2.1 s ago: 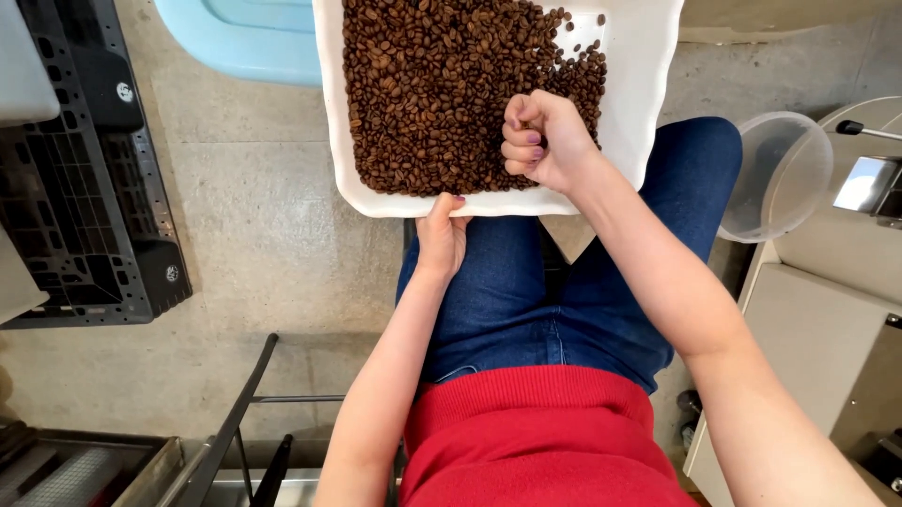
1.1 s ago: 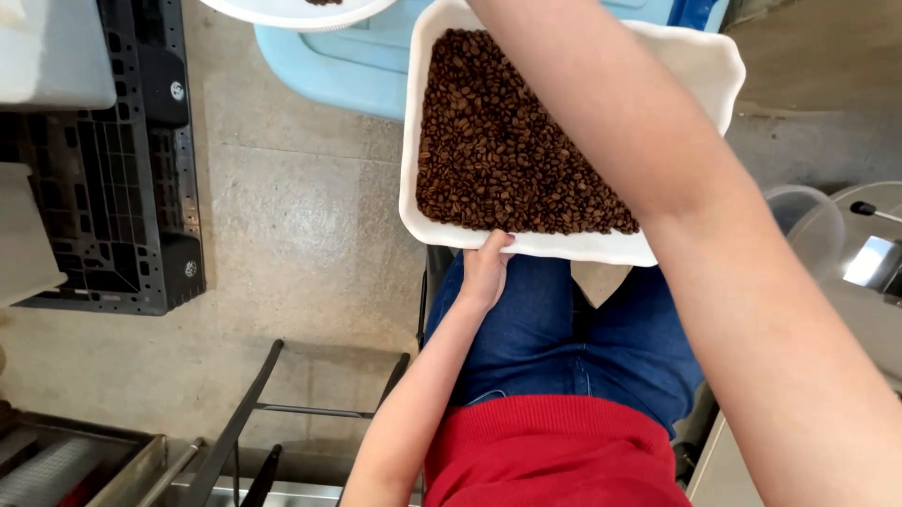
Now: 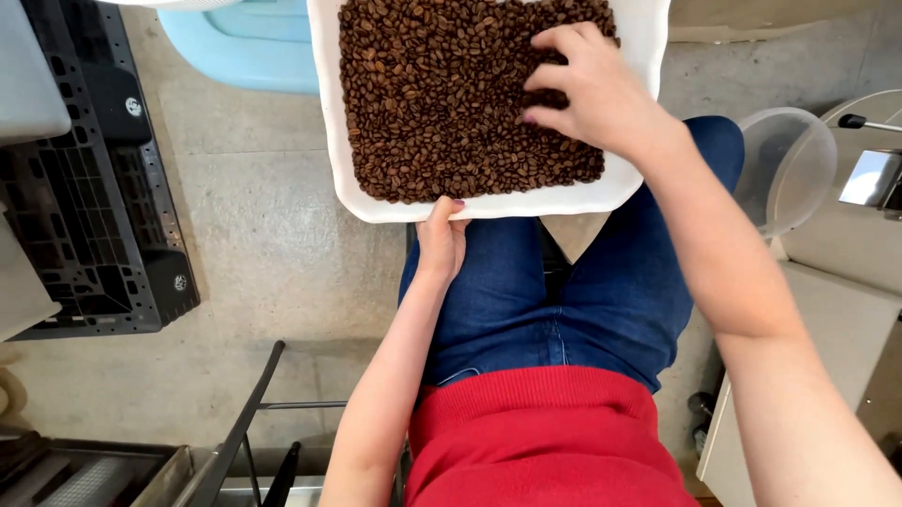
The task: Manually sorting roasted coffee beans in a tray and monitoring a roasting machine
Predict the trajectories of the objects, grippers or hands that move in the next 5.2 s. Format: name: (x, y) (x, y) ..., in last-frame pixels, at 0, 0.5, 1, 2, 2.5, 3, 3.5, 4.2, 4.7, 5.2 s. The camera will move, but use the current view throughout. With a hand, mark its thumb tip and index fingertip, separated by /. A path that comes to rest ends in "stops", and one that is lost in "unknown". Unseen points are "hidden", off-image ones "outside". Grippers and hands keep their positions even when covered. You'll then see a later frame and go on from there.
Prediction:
white rectangular tray of coffee beans: (483, 93) (481, 93) (480, 94) (476, 86) (480, 90) (515, 65) (627, 82) hidden hidden hidden
left hand: (460, 204)/(438, 172) (461, 205)/(442, 178) (460, 204)/(435, 174) (460, 203)/(439, 174) (457, 203)/(439, 172) (452, 169)/(441, 151) (586, 267)/(588, 232) outside outside outside
right hand: (525, 117)/(532, 87) (466, 78)/(467, 61) (472, 74)/(474, 70) (539, 31)/(542, 17) (560, 50)/(558, 71) outside (728, 286)/(713, 269) outside outside outside

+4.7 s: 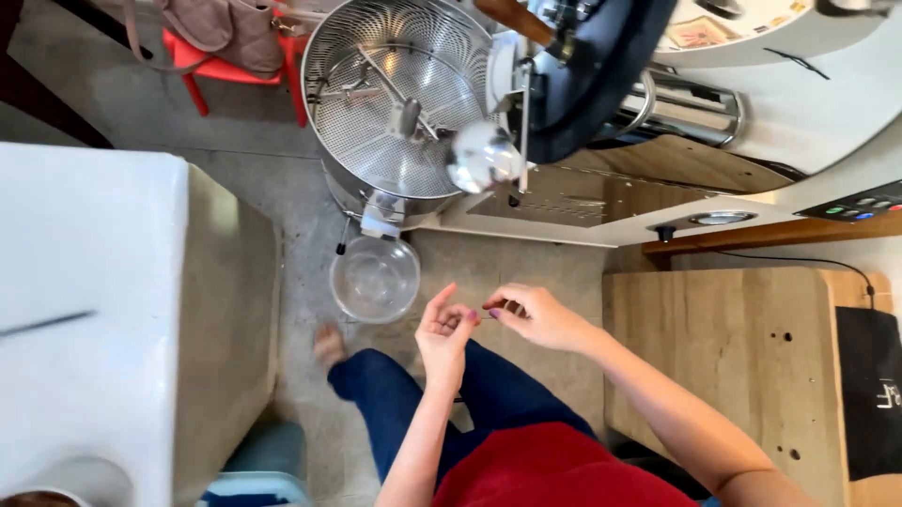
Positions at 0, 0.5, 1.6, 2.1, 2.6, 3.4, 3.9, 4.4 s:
left hand: (476, 312)/(453, 285) (301, 229)/(284, 204) (438, 310)/(459, 294) (661, 290)/(659, 281) (699, 256)/(693, 252) (749, 318)/(742, 303) (703, 302)/(693, 295) (694, 309)/(686, 303)
right hand: (492, 313)/(487, 310) (341, 254)/(339, 255) (540, 281)/(532, 274) (782, 274)/(789, 260) (876, 223)/outside (772, 257)/(779, 248) (661, 237)/(663, 238) (664, 235)/(669, 236)

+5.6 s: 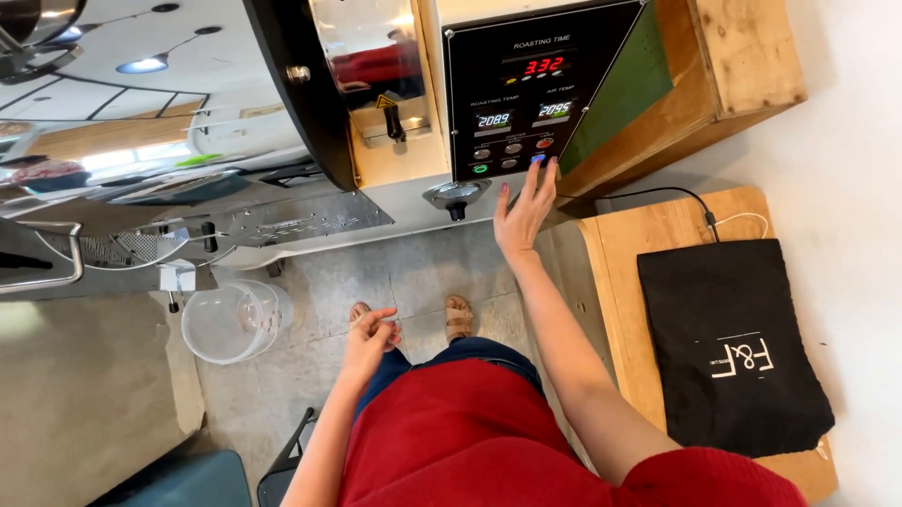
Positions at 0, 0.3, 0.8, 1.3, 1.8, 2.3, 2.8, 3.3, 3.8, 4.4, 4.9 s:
roaster door lever with chrome ball handle: hidden hidden hidden hidden outside outside (43, 271) (36, 271) (29, 275) (14, 282) outside
left hand: (390, 327)/(395, 313) (397, 322)/(401, 308) (378, 333)/(379, 316) (303, 362)/(295, 342) (140, 422)/(141, 398) (100, 414)/(105, 396) (93, 376)/(90, 362) (101, 392)/(105, 389) (123, 382)/(122, 371) outside (5, 411)/(20, 394)
right hand: (505, 182)/(536, 156) (498, 193)/(516, 163) (479, 204)/(502, 171) (258, 317)/(237, 305) outside outside outside outside outside outside outside

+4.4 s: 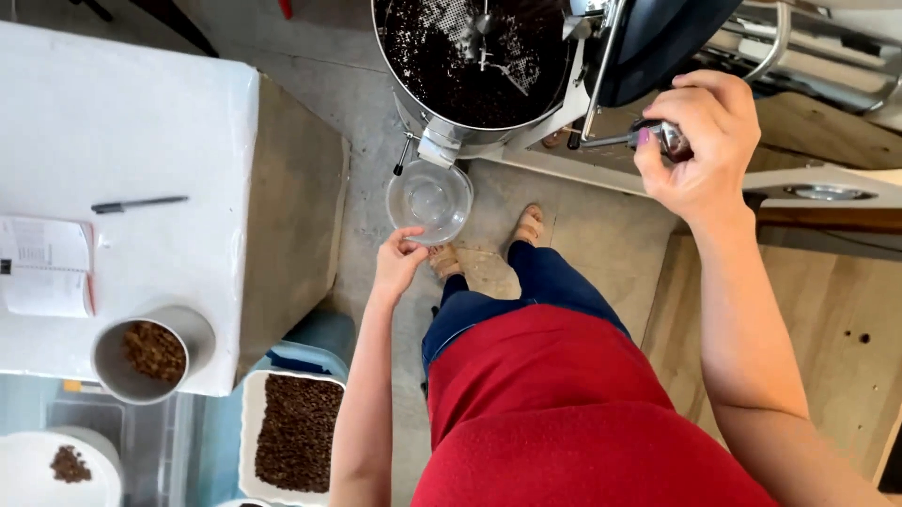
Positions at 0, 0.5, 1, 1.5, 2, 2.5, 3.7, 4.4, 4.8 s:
left hand: (424, 251)/(425, 233) (440, 240)/(444, 227) (424, 227)/(430, 214) (426, 231)/(433, 218) (425, 228)/(434, 216) (426, 226)/(434, 214) (433, 228)/(440, 216) stops
right hand: (648, 124)/(650, 119) (673, 105)/(666, 106) (679, 104)/(663, 111) (668, 102)/(667, 108) stops

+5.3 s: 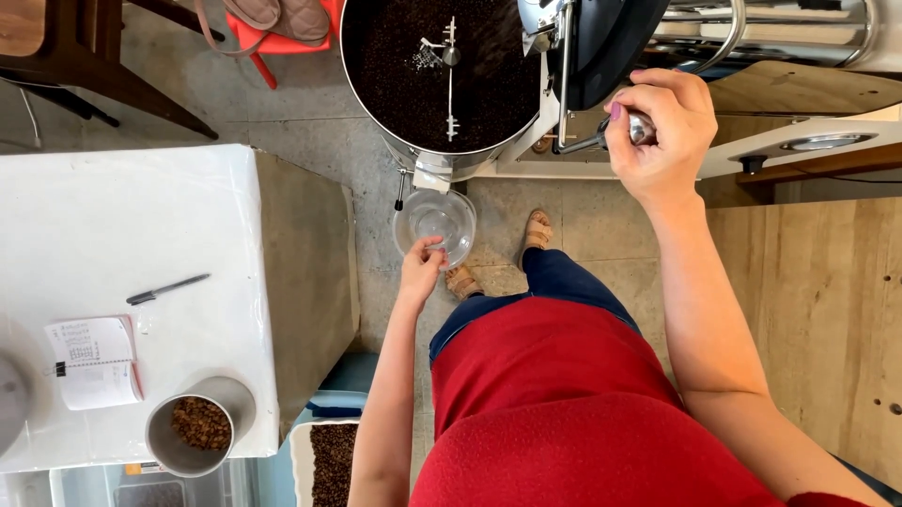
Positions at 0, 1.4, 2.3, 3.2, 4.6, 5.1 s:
left hand: (438, 253)/(443, 240) (437, 253)/(442, 240) (438, 251)/(442, 240) (439, 254)/(444, 241) (437, 252)/(443, 240) (435, 189)/(445, 184)

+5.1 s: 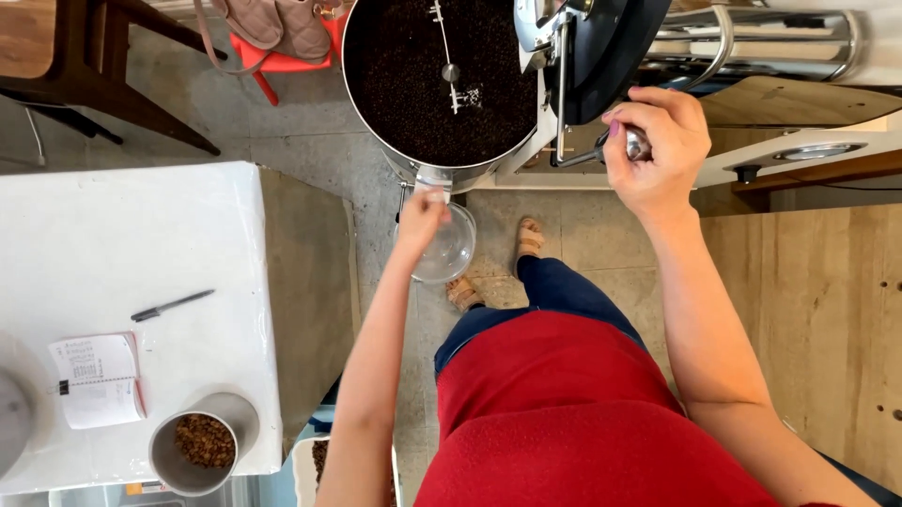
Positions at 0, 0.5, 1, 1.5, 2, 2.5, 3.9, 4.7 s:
roaster door lever with chrome ball handle: (634, 144) (625, 150) (628, 148) (625, 143) (626, 143) (621, 154) (615, 145) (615, 145)
left hand: (437, 202)/(446, 197) outside outside outside (471, 206)/(466, 199) (463, 209)/(464, 189) (760, 293)/(737, 282) (763, 281)/(753, 269)
right hand: (620, 119)/(614, 118) (624, 110)/(613, 122) (626, 98)/(618, 111) (622, 99)/(615, 110) (626, 104)/(618, 114) (627, 123)/(623, 128) outside (886, 237)/(879, 220)

